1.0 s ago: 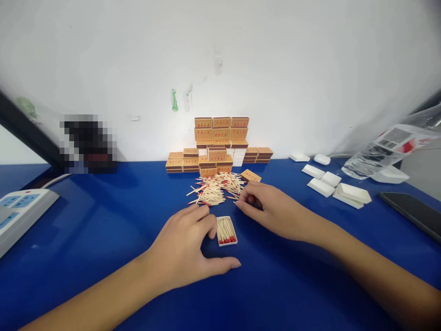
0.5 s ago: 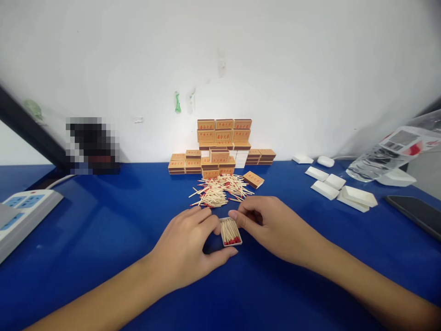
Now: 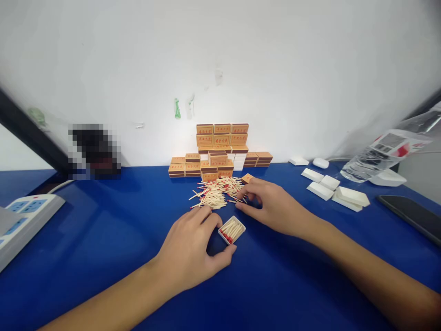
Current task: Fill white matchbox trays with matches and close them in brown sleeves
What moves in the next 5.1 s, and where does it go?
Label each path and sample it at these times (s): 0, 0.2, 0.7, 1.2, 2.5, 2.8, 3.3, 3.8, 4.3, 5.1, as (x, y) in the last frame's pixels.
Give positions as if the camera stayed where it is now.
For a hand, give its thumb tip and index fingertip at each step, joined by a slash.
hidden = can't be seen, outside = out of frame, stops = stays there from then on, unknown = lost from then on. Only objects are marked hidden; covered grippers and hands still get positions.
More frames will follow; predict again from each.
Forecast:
small bunch of matches: hidden (235, 201) (239, 204) (236, 201) (230, 224) (232, 226) (232, 225) (231, 222) hidden hidden
left hand: (230, 244)/(220, 233) (224, 240)/(219, 232) (224, 241)/(219, 233) (225, 241)/(219, 233) (223, 237)/(221, 225) (225, 238)/(226, 227) (227, 237)/(229, 225) (228, 238)/(229, 223) (228, 239)/(229, 223) (228, 241)/(232, 219)
right hand: (239, 202)/(241, 202) (238, 204)/(241, 206) (242, 207)/(250, 210) (239, 202)/(239, 197) (240, 223)/(244, 229) (237, 224)/(239, 223) (242, 224)/(245, 230) (242, 219)/(236, 220) (236, 221)/(235, 226) (239, 218)/(238, 223)

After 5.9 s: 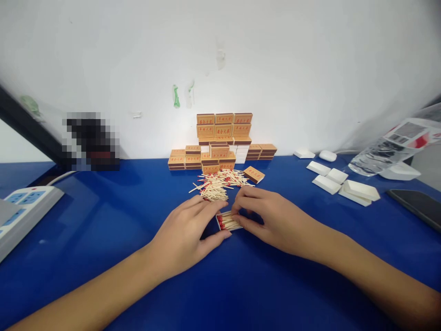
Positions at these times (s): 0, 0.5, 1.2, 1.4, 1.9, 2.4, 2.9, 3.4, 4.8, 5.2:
white matchbox tray: (229, 221) (232, 222) (231, 222) (231, 221) (231, 222) (231, 223) (232, 221) (233, 224) (240, 191) (239, 189)
brown matchbox sleeve: (254, 174) (254, 174) (254, 174) (254, 174) (254, 174) (254, 174) (255, 170) (222, 207) (215, 194) (214, 192)
left hand: (228, 230)/(230, 205) (229, 232)/(231, 205) (228, 232)/(227, 216) (228, 231)/(226, 218) (229, 232)/(226, 219) (228, 232)/(226, 218) (232, 234)/(225, 211) (221, 217)/(214, 200) (213, 206)/(208, 186) (212, 202)/(208, 183)
right hand: (238, 215)/(236, 220) (238, 212)/(234, 217) (236, 220)/(235, 225) (237, 218)/(234, 222) (235, 220)/(235, 223) (239, 210)/(240, 215) (259, 176)/(267, 176) (237, 221)/(233, 206) (246, 201)/(242, 190) (244, 196)/(240, 186)

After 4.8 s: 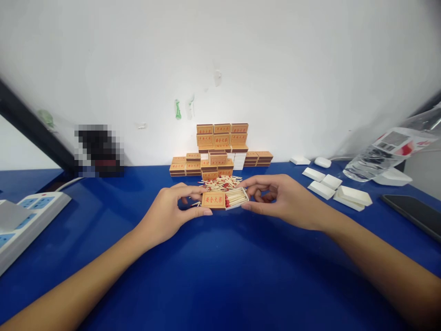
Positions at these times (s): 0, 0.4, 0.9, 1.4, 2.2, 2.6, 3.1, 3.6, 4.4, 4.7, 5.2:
white matchbox tray: (236, 197) (235, 195) (236, 189) (229, 182) hidden hidden hidden hidden hidden hidden hidden
brown matchbox sleeve: (214, 200) (212, 197) (216, 193) (216, 186) (178, 157) stops
brown matchbox sleeve: (265, 154) (265, 154) (265, 154) (265, 154) (265, 154) (265, 154) (265, 154) (268, 154) (259, 182) stops
white matchbox tray: (321, 190) (321, 190) (321, 190) (321, 190) (321, 190) (321, 190) (321, 190) (321, 190) (317, 189) (248, 221) (230, 229)
left hand: (212, 211)/(207, 191) (211, 206)/(208, 189) (212, 208)/(208, 190) (212, 202)/(210, 183) (174, 161)/(171, 154) (176, 164)/(171, 156) (190, 194)/(189, 197) (190, 195)/(190, 194) (193, 196)/(193, 196) (212, 223)/(210, 209) (226, 245)/(221, 213)
right hand: (242, 206)/(239, 195) (240, 201)/(237, 192) (240, 197)/(236, 187) (233, 197)/(228, 171) (249, 181)/(246, 183) (265, 170)/(264, 176) (275, 148)/(276, 154) (270, 151)/(285, 156) (310, 191)/(319, 193) (253, 224)/(254, 229) (243, 189)/(249, 189)

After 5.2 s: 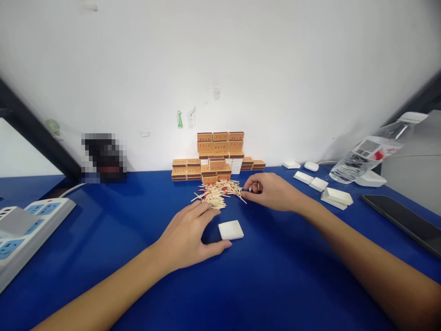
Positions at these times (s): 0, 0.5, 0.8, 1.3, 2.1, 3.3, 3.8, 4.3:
small bunch of matches: hidden hidden (242, 201) (244, 203) (243, 205) (230, 235) hidden hidden
left hand: (228, 244)/(222, 215) (226, 241)/(223, 221) (223, 238)/(222, 221) (226, 240)/(226, 219) (222, 237)/(223, 224) (231, 252)/(221, 225) (225, 236)/(222, 228) (234, 239)/(223, 226)
right hand: (242, 193)/(247, 193) (244, 199)/(247, 200) (248, 200)/(252, 203) (251, 202)/(257, 206) (247, 204)/(248, 206) (236, 223)/(246, 233) (248, 201)/(247, 200) (251, 200)/(255, 205)

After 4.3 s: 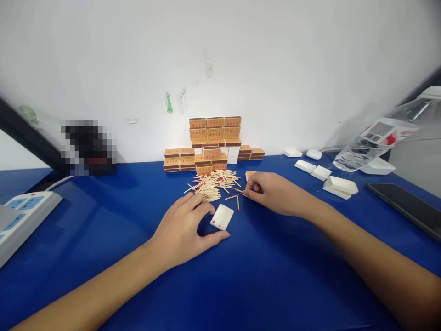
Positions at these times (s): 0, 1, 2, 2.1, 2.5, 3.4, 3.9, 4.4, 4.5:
white matchbox tray: (222, 217) (221, 220) (220, 220) (220, 222) (221, 222) (226, 222) (230, 226) stops
red-tipped match: (231, 197) (231, 197) (230, 201) (230, 200) (220, 221) hidden hidden hidden hidden
left hand: (226, 233)/(215, 220) (217, 226)/(213, 218) (218, 232)/(211, 218) (224, 241)/(208, 224) (225, 244)/(212, 234) (229, 239)/(219, 217) (235, 257)/(217, 232) (230, 245)/(216, 231) (230, 245)/(217, 226)
right hand: (246, 192)/(251, 197) (243, 194)/(240, 198) (233, 198)/(236, 200) (232, 198)/(237, 202) (220, 208)/(230, 219) (234, 208)/(236, 214) (228, 194)/(232, 198) (227, 210)/(245, 221) (231, 209)/(249, 219)

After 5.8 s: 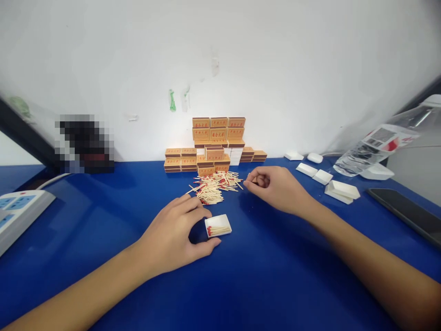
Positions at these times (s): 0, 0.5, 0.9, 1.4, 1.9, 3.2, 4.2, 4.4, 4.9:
white matchbox tray: (218, 225) (217, 227) (222, 236) (224, 245) (225, 242) (224, 233) (223, 225) stops
red-tipped match: (240, 186) (229, 199) hidden hidden hidden hidden hidden hidden hidden
bunch of red-tipped matches: hidden hidden (210, 198) (215, 198) (233, 205) (237, 209) (226, 213) (223, 224) (223, 225)
left hand: (217, 238)/(214, 222) (212, 237)/(208, 222) (215, 247)/(209, 234) (217, 260)/(207, 245) (219, 253)/(215, 238) (219, 243)/(214, 229) (218, 235)/(213, 223) stops
right hand: (244, 185)/(249, 189) (236, 203)/(239, 207) (215, 201)/(220, 202) (218, 201)/(225, 200) (238, 210)/(239, 204) (242, 206)/(250, 210) (232, 215)/(237, 221) (229, 224)/(229, 226) (229, 226)/(233, 231)

